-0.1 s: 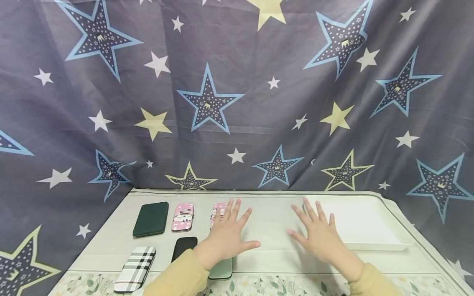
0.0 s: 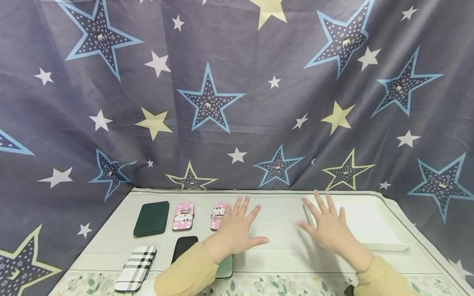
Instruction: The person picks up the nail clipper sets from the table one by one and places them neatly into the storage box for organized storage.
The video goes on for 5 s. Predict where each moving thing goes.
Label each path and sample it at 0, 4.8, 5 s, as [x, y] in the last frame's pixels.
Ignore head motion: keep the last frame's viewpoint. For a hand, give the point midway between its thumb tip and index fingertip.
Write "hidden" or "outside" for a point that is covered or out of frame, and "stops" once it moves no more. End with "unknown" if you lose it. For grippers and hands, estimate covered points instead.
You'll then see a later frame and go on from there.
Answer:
white rectangular storage tray: [360, 222] [303, 242] [299, 242]
left hand: [259, 220] [260, 242] [255, 242]
right hand: [293, 207] [334, 228] [330, 228]

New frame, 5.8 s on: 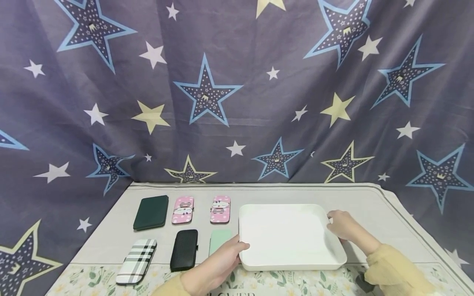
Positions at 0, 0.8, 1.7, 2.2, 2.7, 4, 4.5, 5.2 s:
mint green nail clipper case: [219, 243] [219, 243] [219, 243] [222, 249] [222, 249] [252, 218] [286, 213] [307, 226]
left hand: [244, 238] [224, 222] [223, 239] [220, 234] [216, 232] [246, 204] [278, 199] [295, 210]

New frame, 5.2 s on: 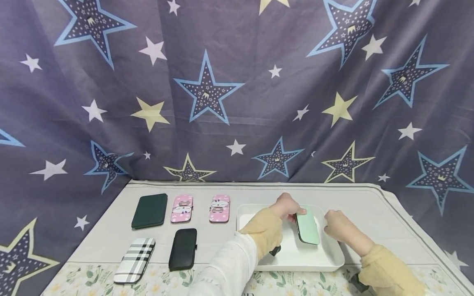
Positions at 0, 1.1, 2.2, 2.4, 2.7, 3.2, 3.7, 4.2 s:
left hand: [295, 210] [294, 216] [297, 215] [299, 212] [299, 198] [271, 205] [209, 214] [187, 226]

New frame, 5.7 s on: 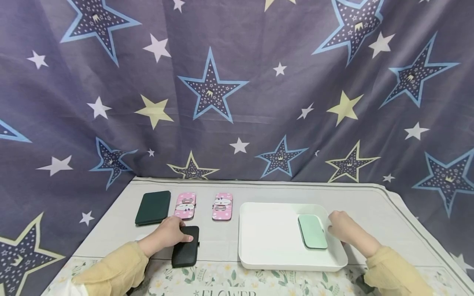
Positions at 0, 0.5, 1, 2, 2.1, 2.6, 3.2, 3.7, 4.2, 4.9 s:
black nail clipper case: [186, 246] [186, 246] [186, 245] [198, 233] [202, 229] [225, 212] [262, 206] [284, 209] [288, 221] [289, 226]
left hand: [184, 232] [183, 231] [181, 229] [193, 219] [197, 216] [219, 201] [254, 195] [273, 200] [279, 211] [279, 212]

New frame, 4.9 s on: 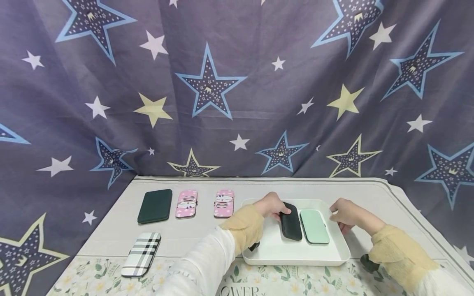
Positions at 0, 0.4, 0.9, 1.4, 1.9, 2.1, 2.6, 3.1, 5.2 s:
left hand: [280, 209] [280, 213] [276, 213] [276, 214] [277, 210] [282, 204] [286, 195] [266, 193] [136, 257]

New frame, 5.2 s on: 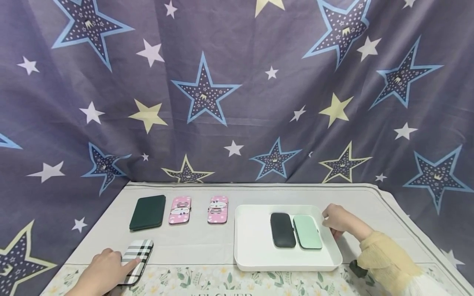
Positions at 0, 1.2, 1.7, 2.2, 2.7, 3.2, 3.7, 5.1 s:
plaid nail clipper case: [135, 261] [136, 260] [138, 258] [147, 244] [162, 223] [188, 207] [215, 203] [259, 223]
left hand: [128, 264] [132, 255] [136, 252] [144, 239] [157, 218] [182, 202] [208, 198] [251, 221]

